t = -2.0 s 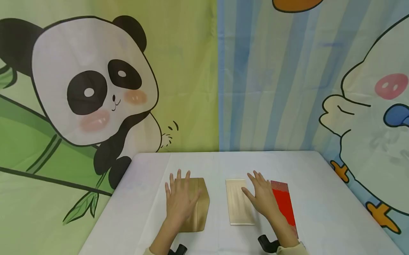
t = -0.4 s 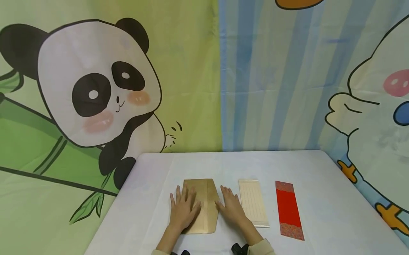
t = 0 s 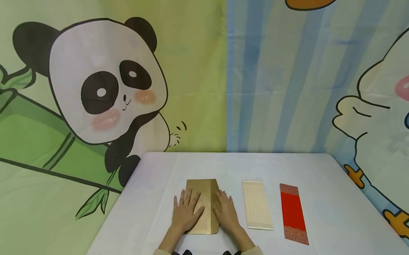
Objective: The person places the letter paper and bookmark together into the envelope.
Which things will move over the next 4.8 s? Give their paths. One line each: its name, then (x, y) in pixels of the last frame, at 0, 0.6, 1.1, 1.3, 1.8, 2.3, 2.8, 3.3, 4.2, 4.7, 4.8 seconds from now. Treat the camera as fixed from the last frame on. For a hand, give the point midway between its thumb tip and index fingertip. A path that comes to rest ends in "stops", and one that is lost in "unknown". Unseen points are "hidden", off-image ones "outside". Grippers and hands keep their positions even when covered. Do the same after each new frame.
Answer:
right hand: (213, 200) (213, 200) (213, 203) (214, 202) (214, 202) (214, 202) (214, 202) (219, 202) (256, 199) stops

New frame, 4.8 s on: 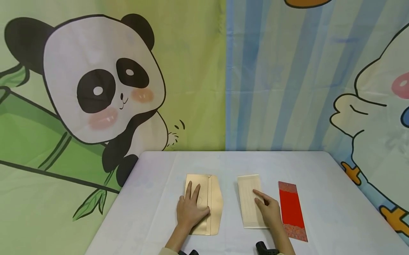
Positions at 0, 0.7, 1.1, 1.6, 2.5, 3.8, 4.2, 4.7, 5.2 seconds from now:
cream lined letter paper: (252, 201) (224, 203) (220, 204) (217, 206) (214, 206) (211, 205) hidden hidden hidden
right hand: (254, 196) (226, 199) (221, 202) (216, 203) (210, 207) (207, 208) (205, 207) (209, 206) (276, 198)

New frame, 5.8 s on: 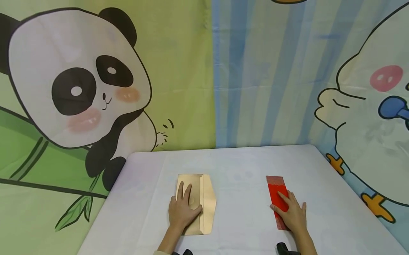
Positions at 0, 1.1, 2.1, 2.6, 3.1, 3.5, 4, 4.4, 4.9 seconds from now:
red patterned bookmark: (280, 203) (226, 201) (211, 203) (208, 204) (207, 204) (205, 205) (202, 205) stops
right hand: (275, 200) (228, 196) (212, 200) (208, 200) (207, 202) (202, 203) stops

